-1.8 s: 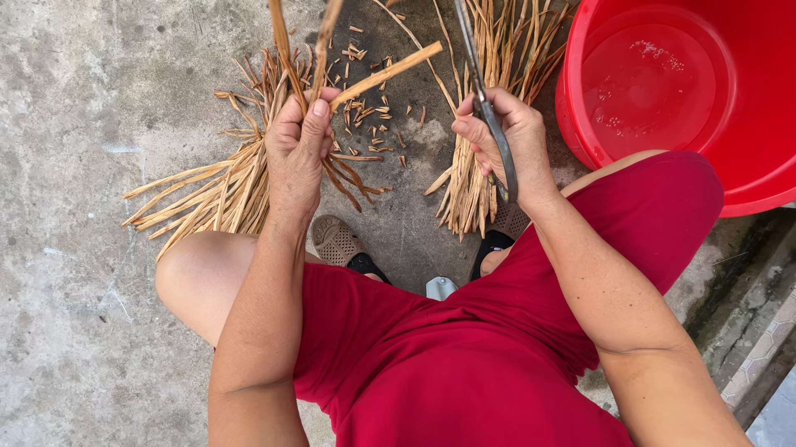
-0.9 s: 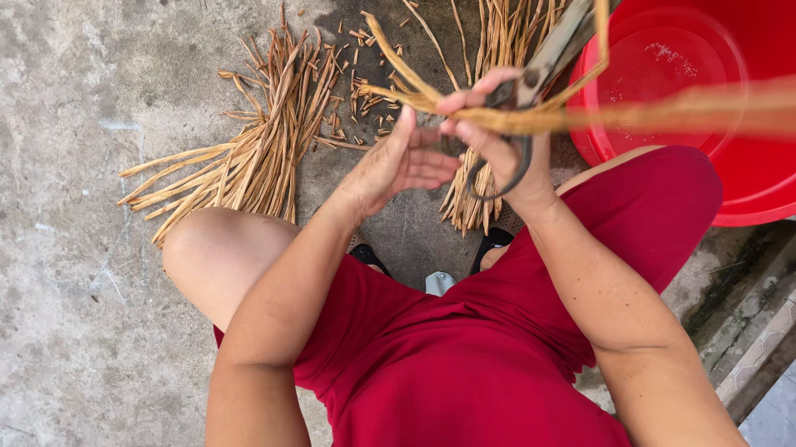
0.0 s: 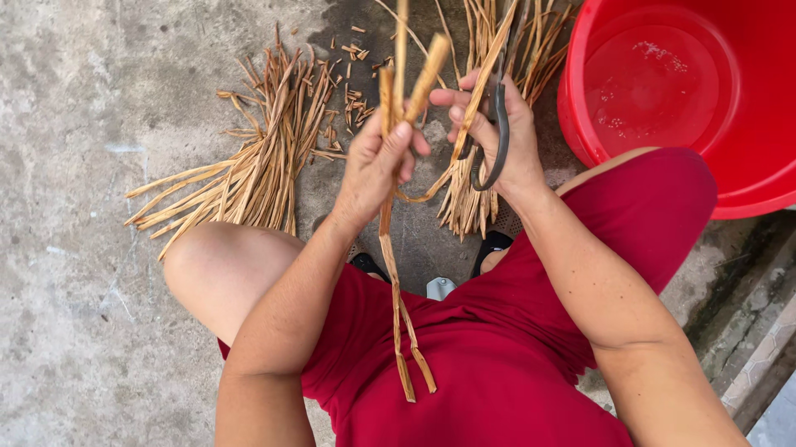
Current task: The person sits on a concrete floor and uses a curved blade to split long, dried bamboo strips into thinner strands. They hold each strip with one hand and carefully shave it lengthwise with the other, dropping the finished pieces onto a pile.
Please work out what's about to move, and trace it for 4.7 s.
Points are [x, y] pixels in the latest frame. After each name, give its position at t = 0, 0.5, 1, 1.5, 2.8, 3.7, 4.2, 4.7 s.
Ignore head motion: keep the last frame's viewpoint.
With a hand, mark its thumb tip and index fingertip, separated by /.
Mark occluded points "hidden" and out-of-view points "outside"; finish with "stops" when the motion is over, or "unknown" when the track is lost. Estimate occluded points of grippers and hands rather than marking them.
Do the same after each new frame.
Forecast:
dark metal scissors: [496, 99] [500, 92] [538, 82] [555, 81] [437, 130] [467, 146] [483, 150] [549, 114]
bunch of three dried strips: [391, 174] [406, 169] [436, 169] [462, 173] [394, 147] [219, 148] [133, 172] [104, 206]
left hand: [405, 125]/[419, 107] [417, 141]/[430, 126] [426, 179]/[442, 168] [357, 140]/[373, 131] [360, 99]/[366, 97] [37, 125]/[16, 101] outside outside
right hand: [455, 106]/[464, 85] [459, 103]/[471, 88] [497, 80]/[482, 65] [512, 82]/[529, 55] [408, 165]/[420, 143] [448, 170]/[462, 155] [489, 175]/[493, 150] [530, 150]/[553, 119]

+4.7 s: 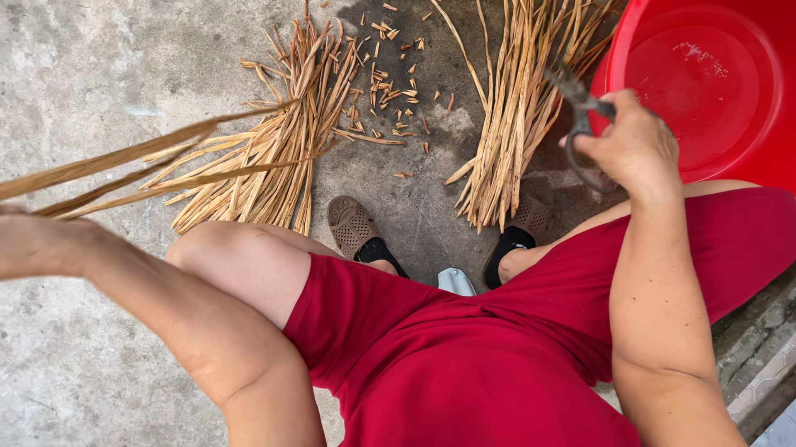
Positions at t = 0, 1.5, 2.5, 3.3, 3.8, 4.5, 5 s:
dark metal scissors: [585, 109] [491, 76] [460, 91] [459, 96] [496, 69] [532, 64] [545, 55]
bunch of three dried strips: [124, 168] [437, 98] [439, 109] [437, 118] [447, 125] [458, 117] [466, 130]
left hand: outside [438, 49]/[442, 27] [431, 58]/[426, 68] [429, 62]/[426, 70] [455, 79]/[454, 50] [479, 108]/[480, 55] [476, 101]/[479, 80]
right hand: [561, 145]/[588, 115] [454, 113]/[481, 76] [432, 149]/[470, 75] [438, 140]/[470, 80] [457, 107]/[479, 67] [480, 89]/[523, 44] [490, 85]/[525, 42]

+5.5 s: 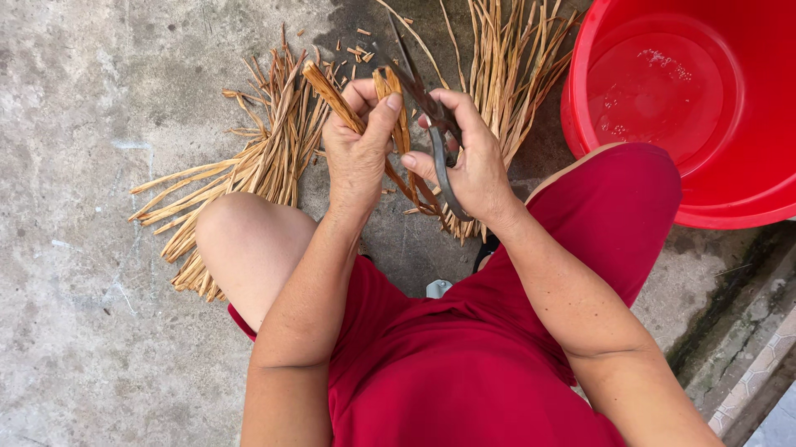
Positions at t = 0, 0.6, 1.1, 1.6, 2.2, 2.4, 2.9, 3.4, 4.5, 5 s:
dark metal scissors: [433, 118] [424, 126] [469, 103] [493, 84] [482, 85] [482, 86] [491, 84] [486, 87] [415, 124] [494, 105]
bunch of three dried strips: [398, 143] [395, 145] [408, 142] [427, 141] [411, 161] [418, 161] [420, 162] [414, 157] [392, 146] [372, 140]
left hand: [393, 99]/[394, 97] [390, 100]/[391, 103] [403, 99]/[400, 97] [428, 131]/[430, 94] [435, 133]/[416, 118] [439, 138]/[424, 122] [426, 124]/[423, 117] [415, 115]/[415, 110] [379, 96]/[378, 90] [370, 89]/[382, 85]
right hand: [401, 161]/[430, 96] [396, 167]/[418, 125] [423, 126]/[448, 89] [445, 104]/[461, 71] [432, 117]/[453, 77] [432, 116]/[455, 78] [441, 109]/[461, 72] [432, 114]/[459, 72] [387, 162]/[411, 117] [452, 91]/[464, 75]

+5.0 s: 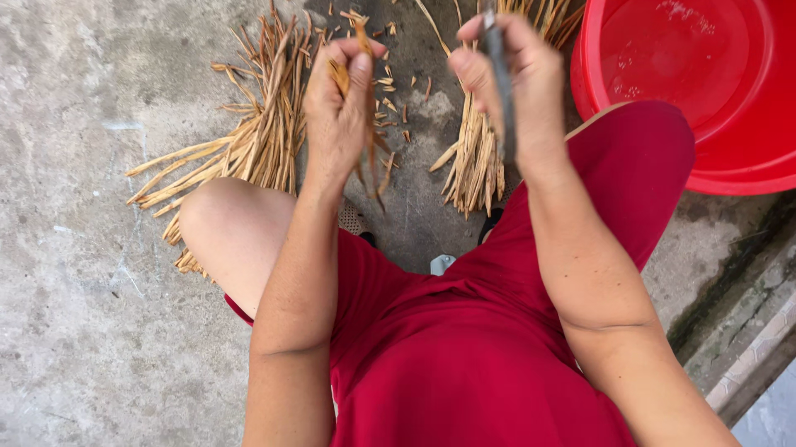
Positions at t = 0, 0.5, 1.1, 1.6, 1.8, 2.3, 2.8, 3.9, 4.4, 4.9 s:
dark metal scissors: [498, 68] [707, 92] [735, 93] [671, 79] [655, 82] [619, 53] [600, 39] [419, 118] [390, 128] [443, 89]
bunch of three dried strips: [367, 112] [497, 58] [485, 131] hidden hidden hidden hidden hidden hidden hidden
pair of dried strips: hidden hidden hidden hidden hidden [297, 155] [299, 137] [397, 118] [359, 95] [337, 109]
left hand: [363, 56]/[376, 51] [512, 35]/[507, 44] [472, 205]/[501, 185] [356, 123]/[358, 105] [301, 142]/[285, 132] [304, 153]/[300, 154] [304, 127]/[294, 128] [399, 113]/[410, 70] [356, 80]/[368, 56] [347, 116]/[364, 100]
right hand: [451, 54]/[465, 35] [775, 22]/[740, 38] [782, 47]/[731, 73] [681, 54]/[659, 66] [661, 60]/[643, 67] [621, 34]/[614, 35] [573, 12]/[569, 19] [391, 138]/[406, 102] [382, 162]/[390, 111] [418, 128]/[428, 80]

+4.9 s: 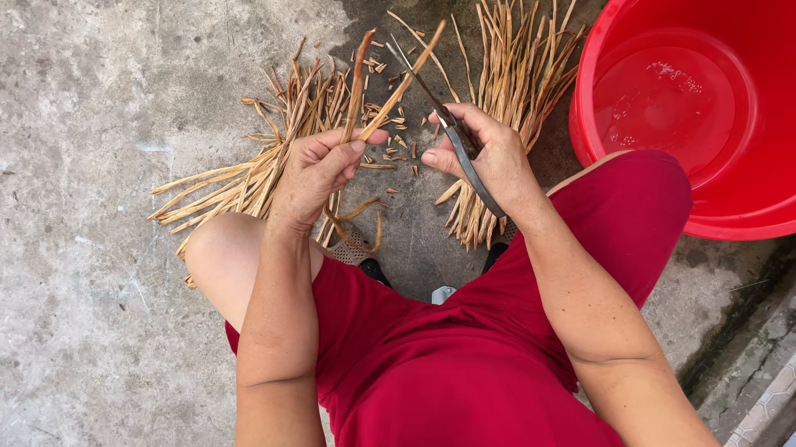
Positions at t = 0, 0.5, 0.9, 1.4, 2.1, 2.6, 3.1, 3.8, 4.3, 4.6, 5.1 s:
dark metal scissors: [449, 127] [442, 129] [434, 127] [415, 168] [432, 180] [400, 242] [513, 99] [510, 104] [457, 122] stops
pair of dried strips: [353, 139] [348, 139] [362, 141] [384, 121] [368, 128] [347, 128] [397, 138] [419, 168] [405, 163] [408, 171] [409, 171]
left hand: [362, 145]/[378, 133] [359, 143]/[376, 133] [371, 143]/[387, 133] [385, 113]/[391, 90] [365, 83]/[376, 78] [299, 15]/outside [406, 107]/[433, 114] [452, 133]/[447, 112] [421, 119]/[424, 104] [426, 125]/[431, 113] [423, 125]/[427, 112]
right hand: [425, 159]/[436, 118] [420, 167]/[436, 127] [416, 160]/[429, 132] [385, 178]/[390, 147] [398, 213]/[393, 190] [405, 252]/[388, 231] [467, 123]/[486, 97] [461, 120]/[487, 95] [423, 161]/[444, 109] [422, 154]/[447, 109] [432, 139]/[447, 129]

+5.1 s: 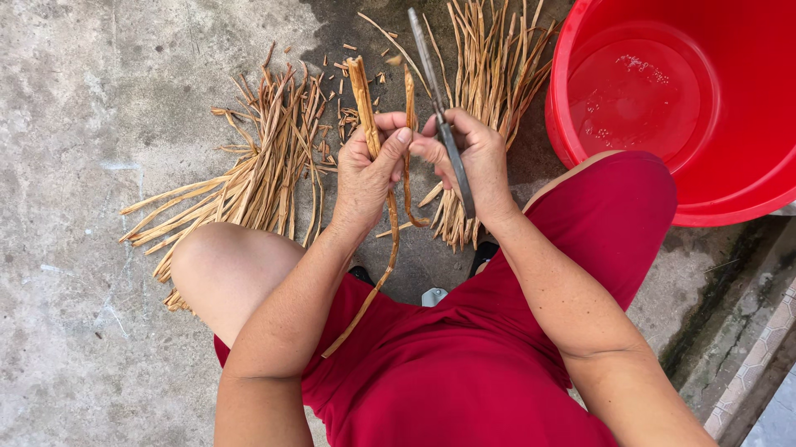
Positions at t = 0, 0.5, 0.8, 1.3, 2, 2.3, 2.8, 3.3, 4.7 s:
dark metal scissors: [442, 124] [464, 112] [478, 113] [463, 113] [468, 117] [468, 117] [418, 139] [418, 143] [606, 125]
pair of dried strips: [392, 180] [408, 197] [422, 204] [426, 195] [437, 198] [427, 194] [401, 184] [397, 185] [406, 110]
left hand: [403, 133]/[406, 119] [436, 156]/[435, 158] [438, 169]/[433, 142] [418, 135]/[415, 127] [414, 148]/[410, 136] [409, 144]/[409, 132] [384, 128]/[384, 123] [377, 122]/[381, 114] [418, 81]/[424, 58]
right hand: [413, 146]/[427, 135] [426, 137]/[446, 103] [440, 131]/[458, 102] [430, 136]/[451, 105] [425, 139]/[452, 106] [421, 148]/[447, 103] [390, 187]/[416, 122] [387, 181]/[412, 139] [597, 76]/[611, 80]

